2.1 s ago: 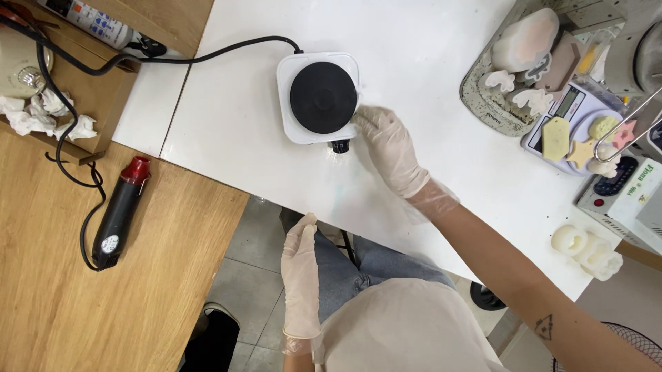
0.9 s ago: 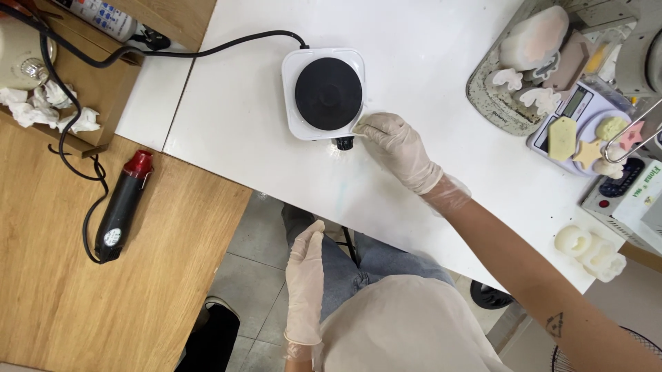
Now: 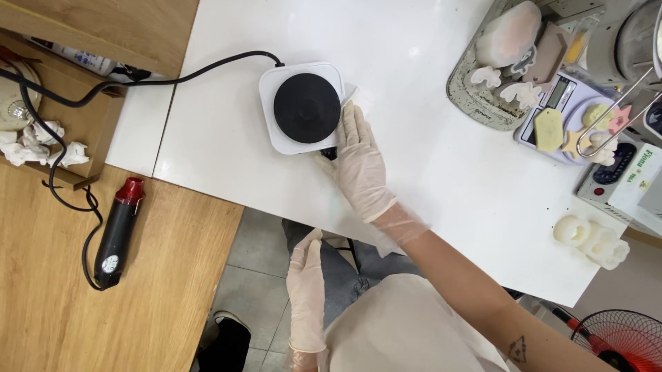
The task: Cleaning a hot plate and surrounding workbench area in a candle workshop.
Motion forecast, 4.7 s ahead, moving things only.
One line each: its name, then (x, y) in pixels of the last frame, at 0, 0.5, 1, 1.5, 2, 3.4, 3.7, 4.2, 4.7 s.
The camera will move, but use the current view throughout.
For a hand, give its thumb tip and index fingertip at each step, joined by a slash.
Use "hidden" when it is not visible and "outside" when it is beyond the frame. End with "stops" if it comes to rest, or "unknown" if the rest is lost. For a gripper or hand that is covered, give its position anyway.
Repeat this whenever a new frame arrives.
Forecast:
white tissue with yellow stains: (350, 101) (354, 108) (354, 102) (350, 102) (343, 106) (347, 118) (300, 120) (280, 102) (283, 107)
left hand: (315, 245)/(320, 234) (317, 245)/(321, 234) (317, 250)/(322, 239) (320, 228)/(326, 218) (321, 150)/(330, 144) (287, 219)/(303, 235) (288, 221)/(301, 235) (286, 223)/(300, 237) (281, 226)/(293, 239)
right hand: (316, 161)/(344, 116) (325, 177)/(344, 117) (328, 179)/(340, 115) (324, 178)/(336, 114) (337, 153)/(331, 123) (326, 143)/(332, 117) (292, 143)/(301, 116) (283, 129)/(285, 99) (287, 135)/(289, 105)

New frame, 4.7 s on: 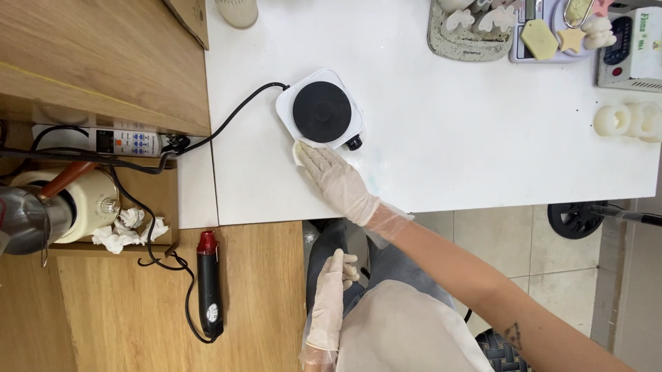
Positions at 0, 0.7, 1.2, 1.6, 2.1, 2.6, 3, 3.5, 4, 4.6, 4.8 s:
white tissue with yellow stains: (300, 152) (320, 168) (307, 168) (319, 173) (292, 137) (306, 150) (293, 168) (367, 141) (356, 91) (338, 87) (316, 81)
left hand: (338, 254)/(353, 262) (337, 249)/(352, 256) (336, 254)/(350, 261) (325, 253)/(340, 259) (326, 255)/(341, 260) (324, 254)/(338, 260) (329, 257)/(345, 262) (361, 237)/(376, 240) (361, 228)/(376, 231) (355, 225)/(370, 227) (353, 225)/(367, 226)
right hand: (313, 174)/(305, 148) (335, 183)/(323, 161) (323, 198)/(307, 176) (332, 189)/(316, 175) (314, 164)/(294, 139) (332, 164)/(308, 143) (319, 178)/(297, 160) (367, 163)/(356, 139) (361, 121)/(348, 102) (367, 98)/(337, 99) (351, 88)/(323, 97)

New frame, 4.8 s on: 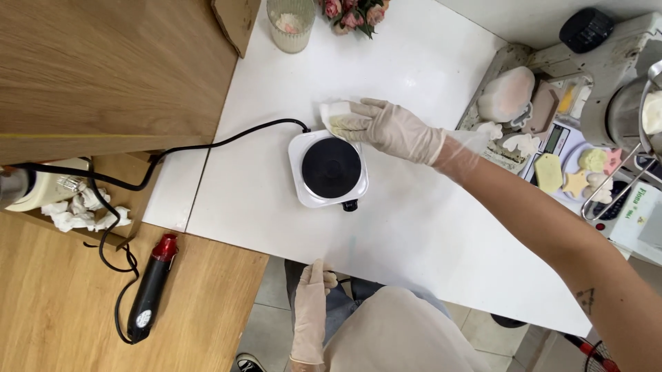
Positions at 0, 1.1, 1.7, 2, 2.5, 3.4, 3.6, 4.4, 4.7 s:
white tissue with yellow stains: (334, 116) (328, 123) (310, 128) (301, 155) (310, 145) (305, 145) (299, 150) (308, 122) (315, 112)
right hand: (365, 135)/(335, 133) (328, 135)/(327, 122) (313, 132)/(313, 123) (308, 148)/(302, 147) (307, 151)/(301, 149) (309, 142)/(299, 142) (303, 146)/(295, 145) (310, 119)/(304, 120) (319, 120)/(312, 117)

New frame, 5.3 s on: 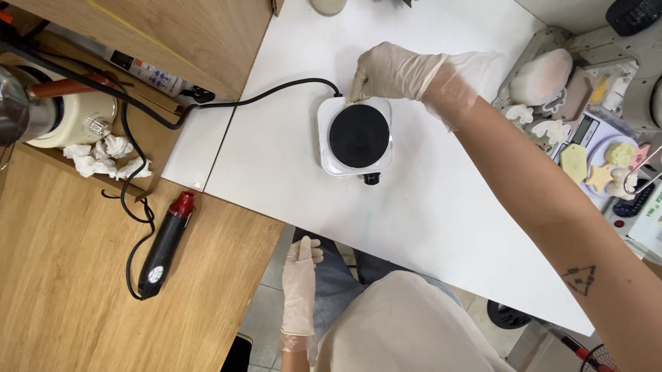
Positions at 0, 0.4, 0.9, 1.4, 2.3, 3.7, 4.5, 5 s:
white tissue with yellow stains: (354, 96) (374, 108) (351, 157) (333, 178) (366, 198) (348, 160) (338, 137) (295, 108)
left hand: (306, 239)/(318, 245) (309, 239)/(321, 245) (313, 238)/(322, 246) (317, 228)/(325, 236) (352, 204)/(343, 208) (293, 322)/(268, 296) (260, 280)/(247, 296) (255, 284)/(246, 302)
right hand: (356, 102)/(351, 98) (375, 119)/(375, 115) (347, 159)/(349, 154) (331, 186)/(334, 179) (362, 214)/(357, 195) (347, 169)/(346, 159) (346, 153)/(337, 134) (297, 129)/(283, 105)

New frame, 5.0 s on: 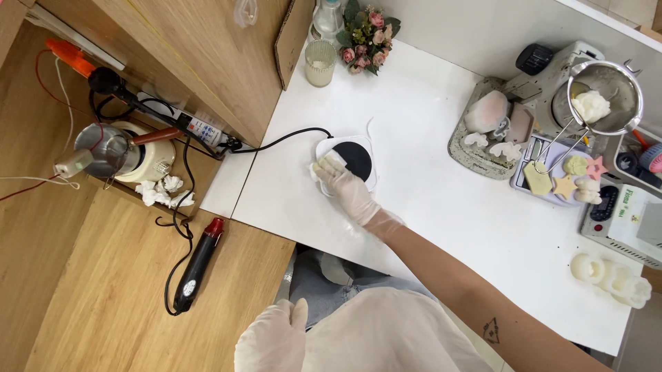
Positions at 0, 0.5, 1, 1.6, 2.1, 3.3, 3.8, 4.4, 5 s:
white tissue with yellow stains: (327, 164) (366, 152) (357, 195) (328, 215) (373, 231) (402, 279) (406, 260) (401, 202) (377, 206)
left hand: (301, 307)/(292, 326) (306, 300)/(295, 319) (307, 301)/(296, 318) (300, 286)/(286, 302) (293, 275)/(282, 282) (391, 277)/(392, 272) (395, 255)/(399, 256) (372, 223)/(375, 218) (375, 240)/(379, 236)
right hand: (329, 181)/(318, 163) (373, 171)/(363, 154) (367, 205)/(351, 191) (333, 225)/(325, 220) (379, 236)/(375, 225) (418, 275)/(408, 259) (413, 251)/(408, 245) (406, 213)/(406, 203) (380, 222)/(380, 207)

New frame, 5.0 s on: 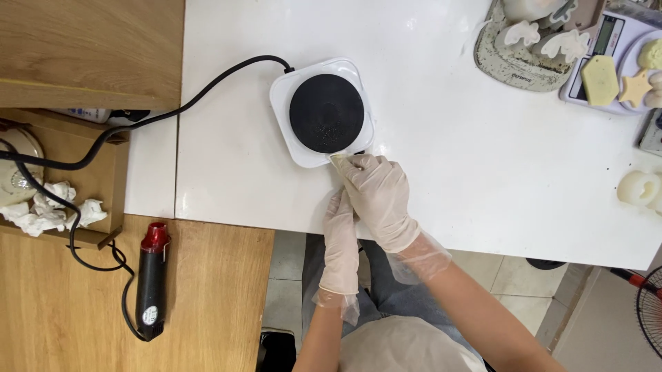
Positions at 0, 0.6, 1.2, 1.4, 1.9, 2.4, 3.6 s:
white tissue with yellow stains: (338, 160) (337, 157) (374, 115) (360, 128) (340, 140) (336, 205) (362, 164)
left hand: (345, 195)/(350, 186) (329, 230)/(337, 225) (327, 239)/(338, 232) (324, 237)/(334, 230) (320, 237)/(329, 230) (328, 239)/(336, 232) (333, 264)/(345, 259)
right hand: (346, 181)/(342, 162) (344, 161)/(346, 145) (374, 133)/(373, 124) (371, 136)/(370, 126) (352, 152)/(353, 150) (342, 214)/(337, 199) (372, 174)/(369, 156)

